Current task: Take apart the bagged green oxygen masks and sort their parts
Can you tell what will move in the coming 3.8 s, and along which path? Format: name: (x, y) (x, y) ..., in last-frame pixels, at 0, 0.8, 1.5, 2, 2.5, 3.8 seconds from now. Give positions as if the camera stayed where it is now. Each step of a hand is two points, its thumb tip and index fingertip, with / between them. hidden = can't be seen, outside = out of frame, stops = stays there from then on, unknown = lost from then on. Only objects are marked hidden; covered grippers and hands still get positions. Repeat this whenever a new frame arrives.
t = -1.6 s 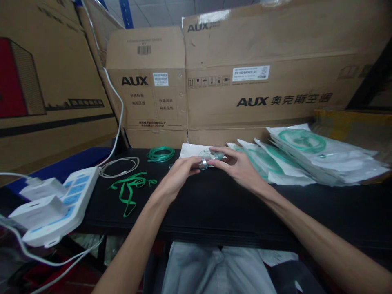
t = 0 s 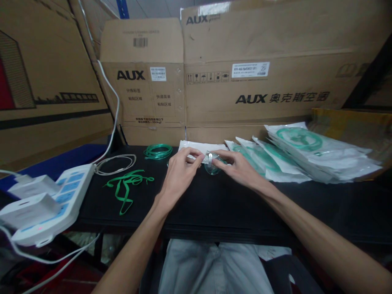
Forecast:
clear green oxygen mask: (212, 164) (213, 167) (217, 168) (215, 166) (217, 168) (211, 173)
small metal nose clip: (210, 158) (210, 158) (210, 163) (203, 162) (206, 165) (164, 193)
left hand: (203, 157)/(203, 157) (210, 161)/(209, 164) (214, 172)/(215, 158) (208, 170)/(209, 159) (208, 172)/(213, 161) (170, 197)/(172, 181)
right hand: (211, 160)/(204, 155) (212, 161)/(202, 159) (211, 160)/(206, 166) (211, 174)/(206, 163) (212, 172)/(206, 167) (208, 177)/(205, 173)

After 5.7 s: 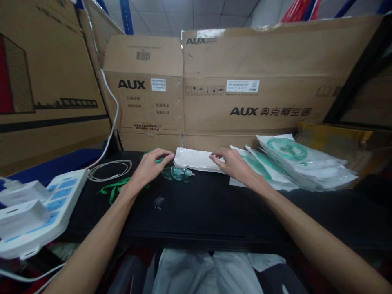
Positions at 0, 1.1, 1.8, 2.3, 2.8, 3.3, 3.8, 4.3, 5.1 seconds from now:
clear and white packaging bag: (287, 151) (214, 135) (205, 133) (210, 137) (207, 137) (204, 152) (202, 161) (196, 160) (203, 159)
coil of green tubing: (287, 149) (212, 133) (204, 133) (210, 136) (217, 140) (274, 113) (258, 117) (240, 153) (221, 212)
clear green oxygen mask: hidden hidden (207, 133) (216, 136) (224, 142) (270, 122) (258, 125) (245, 163) (214, 193)
green elastic strap: hidden hidden (210, 131) (214, 134) (221, 143) (276, 128) (266, 130) (248, 169) (219, 198)
left hand: (175, 157)/(176, 158) (227, 134)/(237, 138) (205, 135)/(206, 137) (214, 143)/(215, 143) (193, 135)/(204, 139) unknown
right hand: (211, 157)/(210, 158) (233, 146)/(220, 137) (233, 144)/(231, 147) (230, 142)/(228, 143) (231, 146)/(232, 148) (282, 127)/(284, 129) (273, 127)/(271, 129) (264, 158)/(259, 160) (226, 193)/(224, 192)

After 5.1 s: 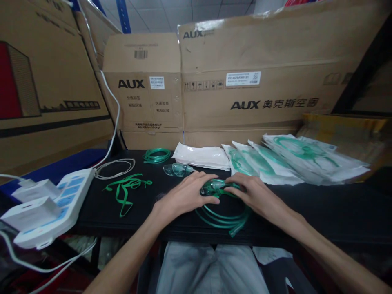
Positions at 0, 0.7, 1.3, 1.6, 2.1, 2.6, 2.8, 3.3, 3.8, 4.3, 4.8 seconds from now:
coil of green tubing: (222, 206) (219, 208) (218, 205) (217, 208) (225, 211) (249, 176) (244, 163) (217, 164) (221, 166) (223, 166) (188, 130)
clear green oxygen mask: (214, 188) (219, 185) (201, 171) (192, 176) (207, 189) (199, 188) (198, 184) stops
green elastic strap: (218, 193) (222, 194) (216, 187) (208, 207) (200, 222) (207, 220) (193, 206) stops
left hand: (221, 203)/(219, 178) (226, 188)/(226, 185) (212, 172)/(212, 174) (196, 162)/(201, 164) (218, 185)/(215, 186) (202, 179)/(202, 181) (216, 164)/(211, 152) (211, 140)/(215, 139) (209, 153)/(213, 152) (212, 152)/(216, 149) (171, 128)/(173, 126)
right hand: (227, 188)/(225, 187) (228, 189)/(228, 191) (231, 183)/(228, 184) (228, 184)/(220, 179) (240, 194)/(237, 194) (256, 159)/(246, 151) (249, 147)/(231, 143) (218, 140)/(215, 143) (220, 142)/(219, 144) (220, 142)/(220, 145) (229, 137)/(227, 134)

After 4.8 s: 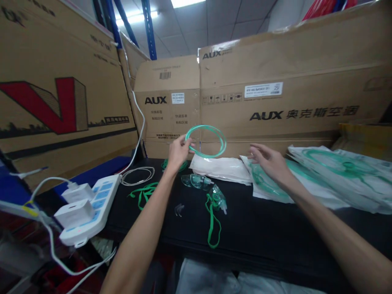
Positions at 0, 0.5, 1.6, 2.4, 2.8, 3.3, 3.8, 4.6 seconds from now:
coil of green tubing: (206, 141) (176, 162) stops
clear green oxygen mask: (217, 198) (217, 198) (226, 194) (248, 210) (256, 214) (254, 213) (259, 212) (264, 216)
green elastic strap: (213, 223) (213, 223) (208, 214) (232, 235) (241, 214) (244, 218) (223, 209) (246, 215)
left hand: (191, 140)/(192, 137) (170, 155)/(166, 153) (228, 197)/(231, 188) (242, 217)/(244, 216) (226, 211)/(229, 212) (245, 225)/(249, 223) (209, 196)/(211, 200) (247, 215)/(246, 222)
right hand: (250, 149)/(247, 145) (237, 160)/(233, 162) (225, 188)/(222, 193) (241, 207)/(242, 207) (251, 212)/(248, 205) (247, 215)/(246, 205) (253, 212)/(253, 204) (252, 213)/(253, 211)

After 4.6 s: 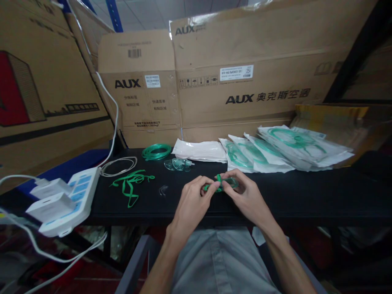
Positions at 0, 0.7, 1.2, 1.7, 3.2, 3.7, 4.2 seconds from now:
clear green oxygen mask: (228, 183) (228, 181) (227, 184) (236, 175) (216, 178) (216, 180) (218, 182)
green elastic strap: (214, 184) (214, 186) (211, 185) (164, 150) (136, 180) stops
left hand: (217, 184)/(217, 190) (216, 189)/(218, 193) (216, 186)/(219, 192) (174, 145)/(173, 152) (209, 177)/(206, 176) (207, 180)/(211, 182) (209, 181)/(211, 180)
right hand: (221, 182)/(222, 181) (224, 179)/(225, 181) (221, 185)/(220, 186) (233, 172)/(233, 172) (217, 186)/(214, 172) (215, 187)/(211, 173) (217, 182)/(213, 175)

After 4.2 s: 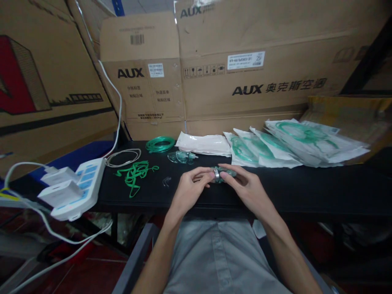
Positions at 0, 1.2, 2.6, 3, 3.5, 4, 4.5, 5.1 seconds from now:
clear green oxygen mask: (222, 175) (223, 179) (224, 178) (226, 179) (230, 179) (227, 179) (228, 180) (222, 182)
small metal nose clip: (217, 174) (217, 178) (218, 173) (219, 174) (224, 172) (216, 175) (217, 177) (179, 179)
left hand: (213, 173)/(215, 172) (217, 179)/(215, 176) (219, 179)/(219, 180) (220, 181)/(219, 180) (228, 180)/(231, 170) (218, 183)/(222, 173) (218, 183)/(224, 177) (178, 177)/(178, 175)
right hand: (221, 175)/(218, 167) (219, 178)/(217, 175) (221, 176)/(216, 172) (221, 175)/(217, 171) (230, 169)/(228, 173) (220, 183)/(220, 176) (220, 181)/(218, 178) (220, 180)/(218, 179)

